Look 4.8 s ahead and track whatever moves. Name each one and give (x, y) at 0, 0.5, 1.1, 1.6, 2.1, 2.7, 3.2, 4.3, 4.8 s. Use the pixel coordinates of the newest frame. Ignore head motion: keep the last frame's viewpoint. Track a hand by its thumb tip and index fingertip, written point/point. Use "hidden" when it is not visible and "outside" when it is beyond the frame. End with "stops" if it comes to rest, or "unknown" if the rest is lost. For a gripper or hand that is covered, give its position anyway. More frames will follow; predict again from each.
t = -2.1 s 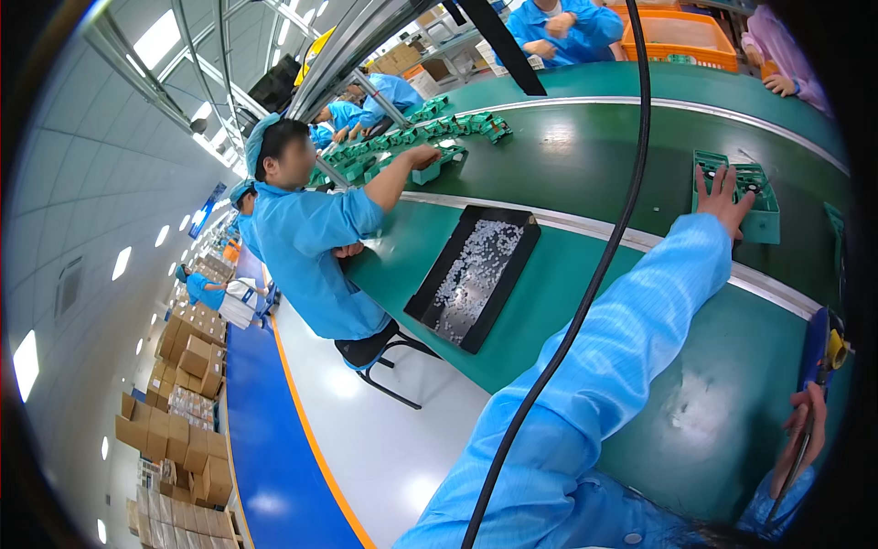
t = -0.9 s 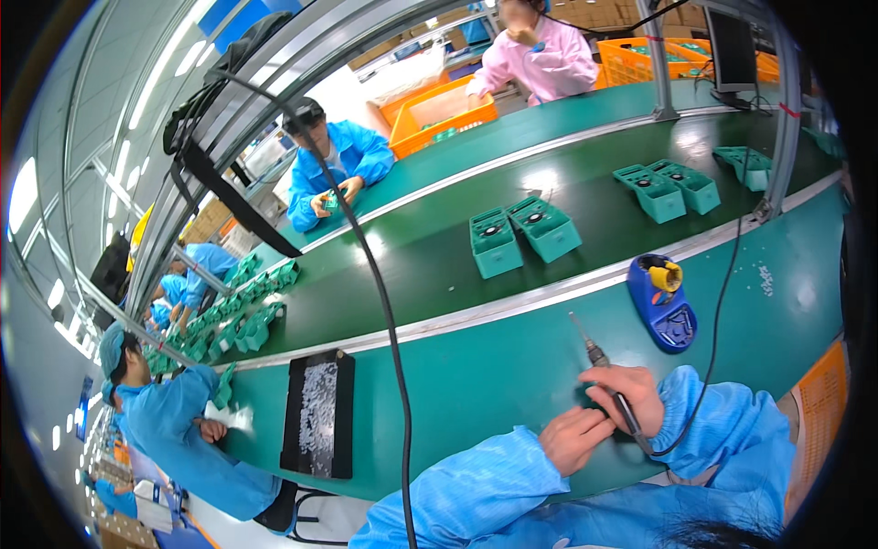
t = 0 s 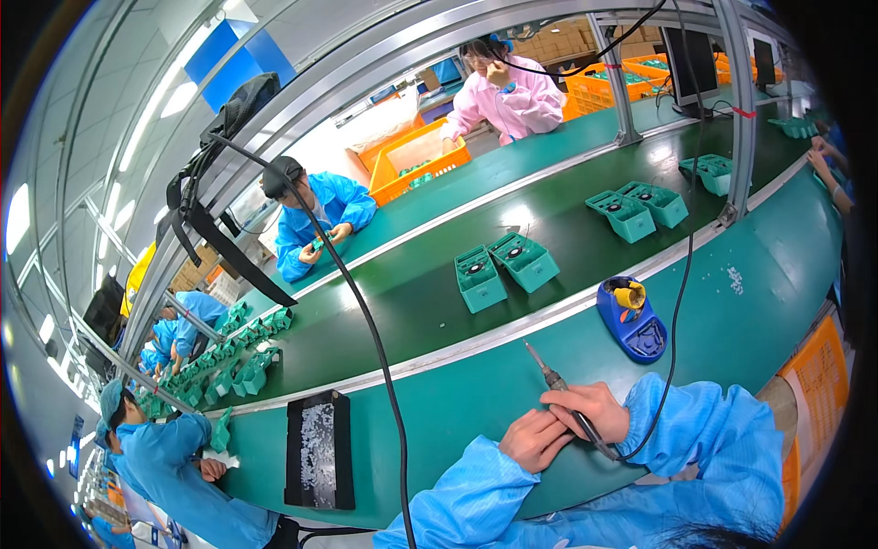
right hand: (557, 411)/(548, 400) (554, 414)/(545, 403) (569, 415)/(559, 402) stops

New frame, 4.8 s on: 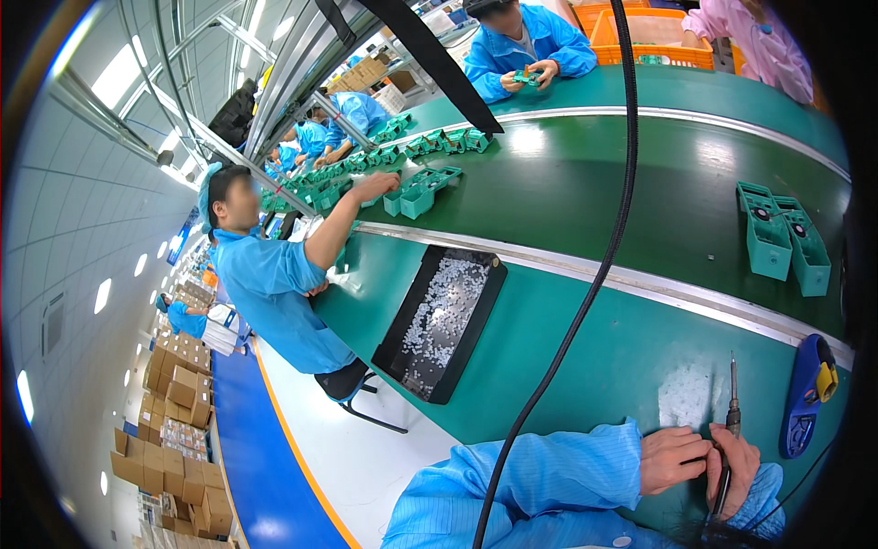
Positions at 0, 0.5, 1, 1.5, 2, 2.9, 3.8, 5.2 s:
left hand: (683, 473)/(697, 465) (683, 472)/(698, 464) (683, 473)/(697, 465) (685, 472)/(699, 462) (680, 477)/(701, 466) (680, 470)/(701, 456) (678, 475)/(704, 456) (680, 484)/(720, 448)

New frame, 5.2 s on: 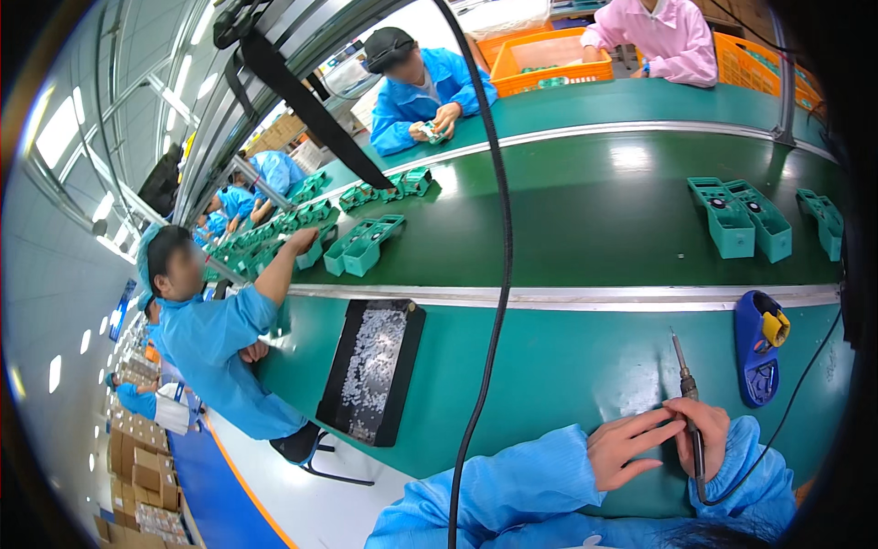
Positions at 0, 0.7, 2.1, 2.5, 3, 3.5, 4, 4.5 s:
soldering iron: (691, 402) (692, 398) (691, 400) (673, 396) (663, 394) stops
left hand: (648, 465)/(677, 421) (649, 468)/(679, 424) (646, 465)/(677, 424) (637, 452)/(658, 427) (632, 444)/(654, 410) (627, 439)/(649, 405) (625, 431)/(646, 410) (626, 428)/(643, 408)
right hand: (679, 423)/(675, 403) (678, 419)/(677, 404) (678, 422)/(676, 403) (656, 428)/(658, 395) (645, 421)/(650, 392) (641, 423)/(648, 395) (641, 419)/(649, 390) (642, 422)/(648, 401)

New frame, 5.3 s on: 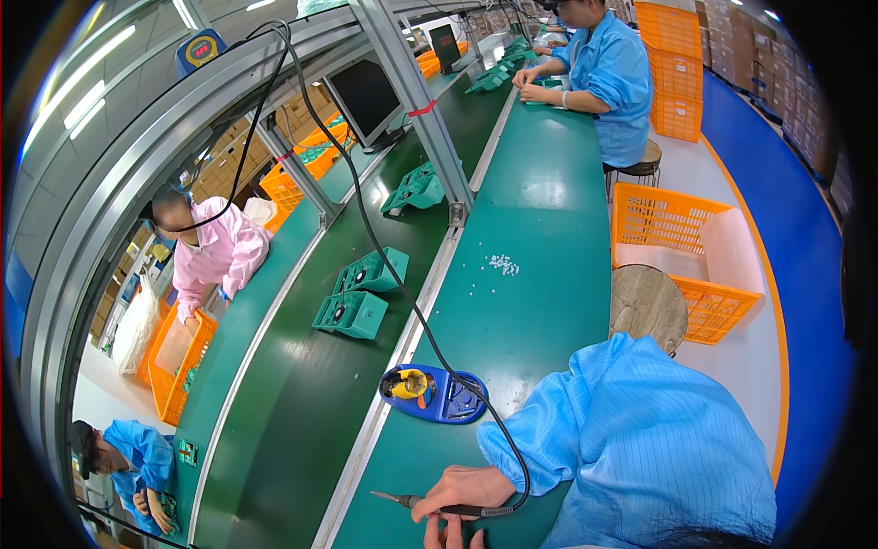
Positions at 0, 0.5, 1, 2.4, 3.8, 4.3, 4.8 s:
soldering iron: (434, 506) (434, 506) (433, 509) (436, 509) (453, 330) (460, 312) (460, 315)
green plastic housing with fan: (350, 314) (350, 314) (350, 314) (350, 314) (350, 314) (370, 286) (372, 284)
left hand: (459, 532)/(444, 517) (464, 532)/(449, 517) (460, 530)/(441, 518) (466, 533)/(457, 522) (358, 351)/(352, 332) (378, 320)/(377, 302) (376, 327)/(376, 313)
right hand: (451, 526)/(420, 520) (452, 526)/(422, 521) (456, 530)/(423, 522) (463, 537)/(428, 525) (452, 355)/(436, 343) (461, 333)/(445, 320) (463, 337)/(446, 322)

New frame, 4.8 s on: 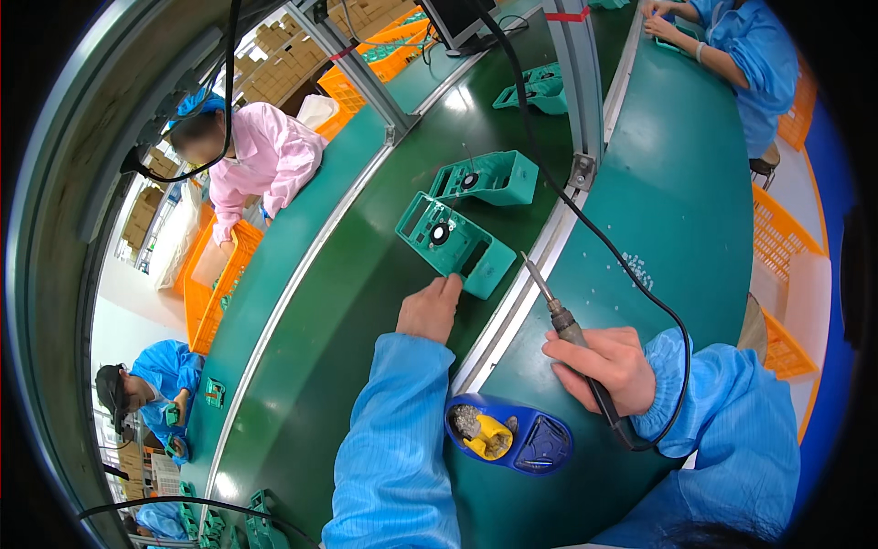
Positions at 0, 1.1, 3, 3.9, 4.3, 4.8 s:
soldering iron: (573, 339) (582, 328) hidden (550, 436) (511, 501) (492, 502)
left hand: (449, 295)/(451, 277) (462, 291)/(464, 283) outside outside (297, 545)/(272, 524) (302, 539)/(278, 510)

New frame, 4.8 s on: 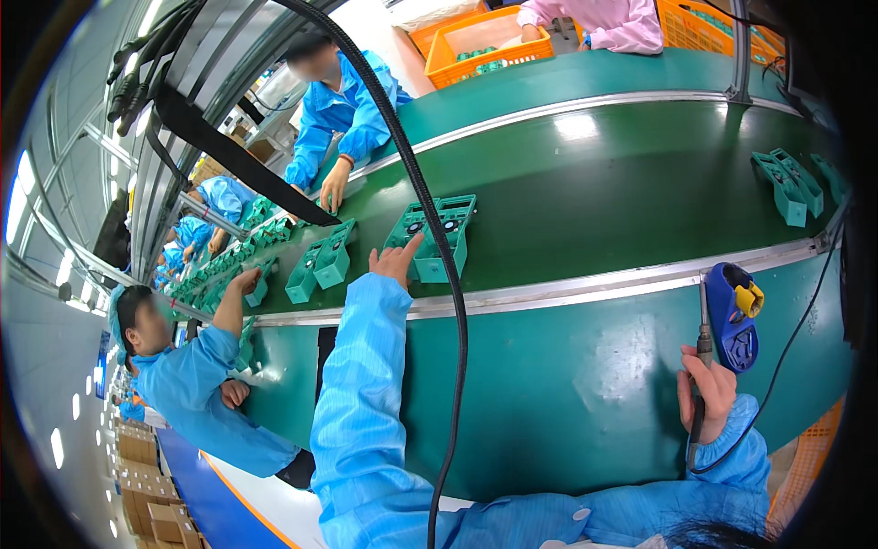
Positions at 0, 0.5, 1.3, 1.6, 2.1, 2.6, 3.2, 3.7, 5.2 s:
soldering iron: (704, 357) (697, 357) (707, 360) (680, 404) (675, 399) (649, 397) (645, 393) (645, 393) (644, 405)
green plastic housing with fan: (410, 236) (414, 240) (484, 373) (513, 378) (518, 381) stops
green plastic housing with fan: (447, 237) (455, 239) (545, 360) (572, 374) (579, 376) stops
left hand: (404, 285)/(416, 241) (440, 289)/(431, 259) (530, 434)/(520, 421) (555, 447)/(546, 428) (567, 450)/(567, 429) (569, 450)/(571, 431) unknown
right hand: (688, 375)/(688, 357) (684, 370)/(684, 353) (688, 379)/(686, 356) (654, 445)/(666, 376) (635, 425)/(645, 380) (614, 401)/(619, 391) (612, 396)/(616, 388) (612, 397)/(617, 387) (614, 406)/(619, 395)

